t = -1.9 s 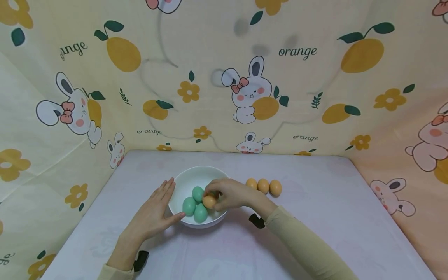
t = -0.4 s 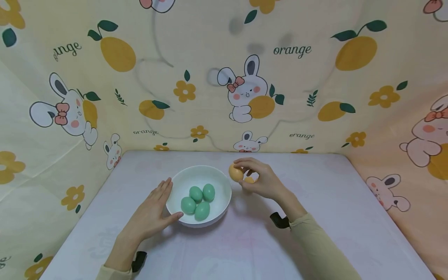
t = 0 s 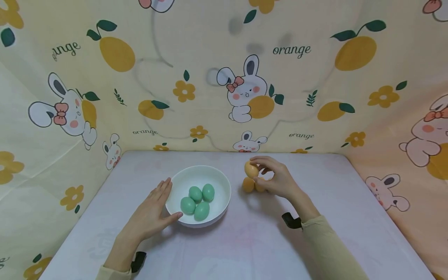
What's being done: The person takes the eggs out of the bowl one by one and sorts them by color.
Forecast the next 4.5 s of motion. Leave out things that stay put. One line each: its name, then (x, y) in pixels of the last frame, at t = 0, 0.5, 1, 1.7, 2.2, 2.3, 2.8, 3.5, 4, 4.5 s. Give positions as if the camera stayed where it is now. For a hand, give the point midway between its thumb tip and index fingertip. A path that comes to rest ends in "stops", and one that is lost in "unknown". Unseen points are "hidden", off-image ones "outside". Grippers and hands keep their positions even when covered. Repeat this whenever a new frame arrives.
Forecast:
brown egg: (251, 170) (271, 167) (284, 172) (285, 185) stops
right hand: (256, 171) (276, 169) (288, 172) (291, 184) (289, 186) (289, 185) (289, 185) (286, 176) (267, 173) (244, 174)

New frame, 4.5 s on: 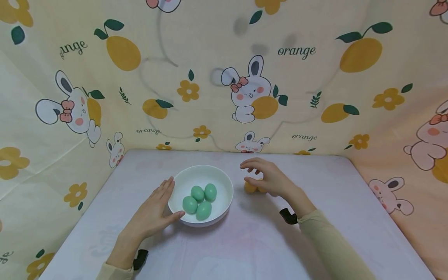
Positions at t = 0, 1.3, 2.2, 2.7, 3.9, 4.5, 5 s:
green egg: (190, 205) (190, 205) (190, 204) (190, 205) (193, 196) (204, 190) (220, 186)
right hand: (247, 175) (198, 198) (193, 206) (193, 207) (196, 199) (208, 192) (223, 188)

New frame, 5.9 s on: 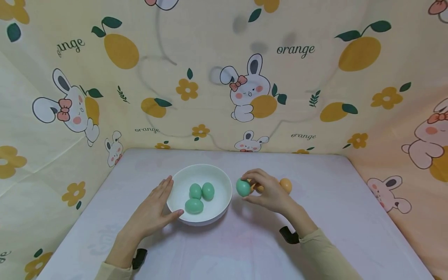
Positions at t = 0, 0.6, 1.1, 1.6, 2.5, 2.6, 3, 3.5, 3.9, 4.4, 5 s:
green egg: (243, 187) (248, 198) (250, 205) stops
right hand: (246, 190) (250, 199) (252, 207) (251, 211) (252, 203) (251, 200) (239, 191) (220, 191) (207, 197) (201, 201) (198, 204)

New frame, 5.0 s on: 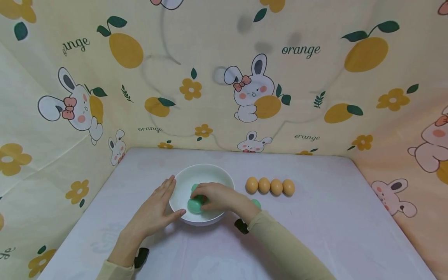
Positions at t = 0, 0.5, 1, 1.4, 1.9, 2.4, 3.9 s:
green egg: (195, 205) (197, 207) (197, 207) (197, 204) (197, 199) (203, 195) (258, 190)
right hand: (200, 204) (200, 207) (201, 209) (199, 207) (200, 202) (207, 196) (261, 192)

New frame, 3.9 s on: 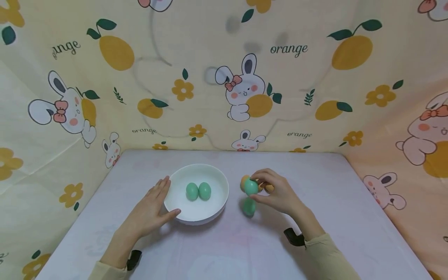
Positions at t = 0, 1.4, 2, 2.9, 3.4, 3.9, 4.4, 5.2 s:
green egg: (251, 187) (261, 205) stops
right hand: (254, 189) (265, 205) (264, 207) (264, 204) (259, 196) (241, 189) (217, 186) (196, 189)

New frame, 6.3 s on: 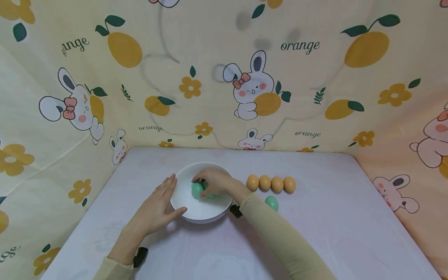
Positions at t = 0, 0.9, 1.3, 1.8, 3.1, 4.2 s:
green egg: (198, 190) (195, 185) (197, 182) (206, 177) (250, 176) (284, 195)
right hand: (200, 190) (198, 186) (200, 183) (208, 179) (253, 177) (289, 194)

